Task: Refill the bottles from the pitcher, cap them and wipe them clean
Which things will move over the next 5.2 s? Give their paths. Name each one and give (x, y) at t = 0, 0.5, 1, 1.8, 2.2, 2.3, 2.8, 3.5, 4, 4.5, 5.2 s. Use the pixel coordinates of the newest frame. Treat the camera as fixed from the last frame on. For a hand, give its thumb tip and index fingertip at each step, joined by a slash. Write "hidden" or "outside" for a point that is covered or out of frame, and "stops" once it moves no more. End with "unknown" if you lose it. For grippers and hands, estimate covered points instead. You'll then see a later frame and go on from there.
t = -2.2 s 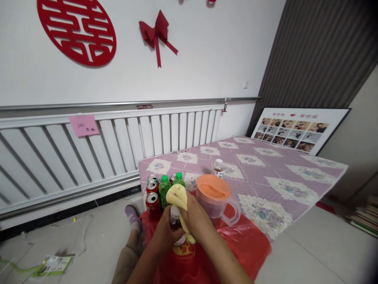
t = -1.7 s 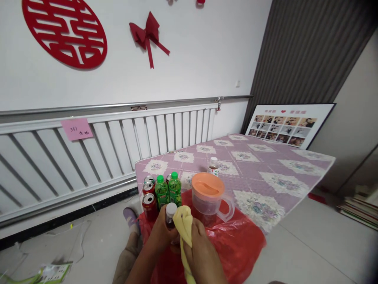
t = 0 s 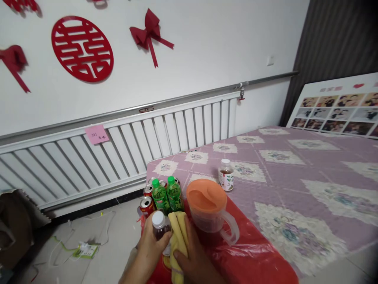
white-capped bottle of dark drink: (164, 235) (161, 241) (161, 242) (163, 243) (164, 243) (164, 243) (162, 242) (162, 241) (160, 236) (161, 236) (163, 241)
yellow cloth: (179, 241) (176, 241) (177, 243) (180, 244) (180, 249) (181, 254) (178, 243) (178, 245) (175, 252) (176, 253) (183, 255)
left hand: (169, 230)/(160, 211) (165, 247)/(167, 220) (166, 248)/(166, 218) (164, 245)/(158, 219) (164, 246)/(163, 219) (163, 246)/(163, 219) (164, 247)/(164, 220) (162, 248)/(164, 220) (166, 248)/(166, 222) (167, 249)/(166, 221) (169, 242)/(161, 220)
right hand: (179, 252)/(184, 217) (180, 254)/(172, 224) (179, 254)/(173, 227) (183, 250)/(177, 225) (184, 252)/(175, 226) (185, 254)/(176, 228) (182, 253)/(174, 229) (183, 253)/(175, 231) (181, 275)/(170, 252) (183, 275)/(172, 254) (185, 252)/(179, 232)

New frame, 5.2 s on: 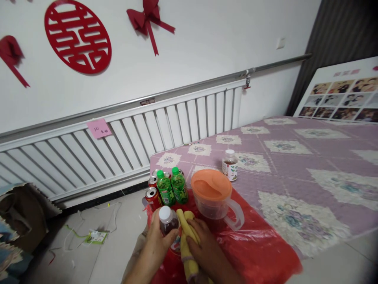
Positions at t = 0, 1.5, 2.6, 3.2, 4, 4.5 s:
white-capped bottle of dark drink: (170, 228) (162, 217) (163, 224) (168, 227) (170, 229) (171, 228)
yellow cloth: (189, 241) (173, 226) (177, 228) (185, 231) (186, 234) (188, 237)
right hand: (190, 237)/(185, 220) (183, 246)/(169, 230) (186, 244)/(174, 221) (189, 240)/(185, 212) (191, 236)/(185, 216) (191, 238)/(185, 219)

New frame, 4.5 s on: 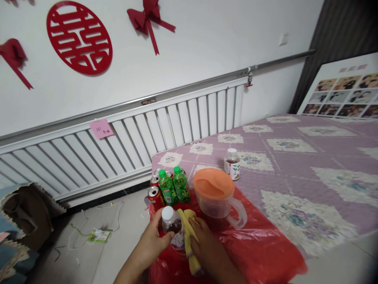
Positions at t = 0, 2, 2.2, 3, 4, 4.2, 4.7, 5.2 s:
yellow cloth: (191, 236) (186, 232) (183, 231) (185, 235) (187, 228) (186, 230) (186, 235) (186, 235)
right hand: (194, 236)/(187, 218) (190, 237)/(184, 217) (190, 243)/(182, 220) (188, 252)/(177, 231) (189, 232)/(180, 221) (189, 234)/(181, 222) (188, 237)/(182, 224) (188, 237)/(182, 222)

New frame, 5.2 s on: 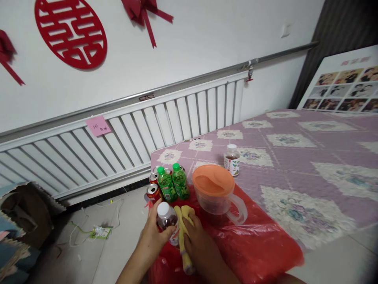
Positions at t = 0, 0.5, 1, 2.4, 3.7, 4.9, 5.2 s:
white-capped bottle of dark drink: (170, 223) (169, 223) (169, 222) (170, 228) (168, 226) (174, 230) (174, 230)
yellow cloth: (185, 232) (182, 223) (185, 224) (186, 225) (185, 235) (187, 219) (188, 224)

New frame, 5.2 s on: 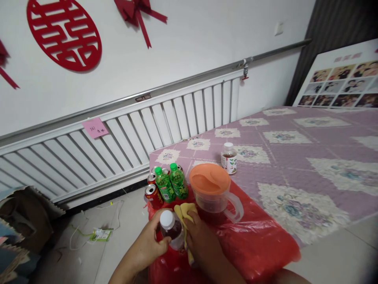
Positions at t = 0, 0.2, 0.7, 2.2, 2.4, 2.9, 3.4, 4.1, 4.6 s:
left hand: (167, 240)/(172, 210) (167, 239)/(171, 210) (166, 238)/(169, 210) (168, 236)/(169, 209) (168, 237)/(170, 210) (172, 233)/(168, 209) stops

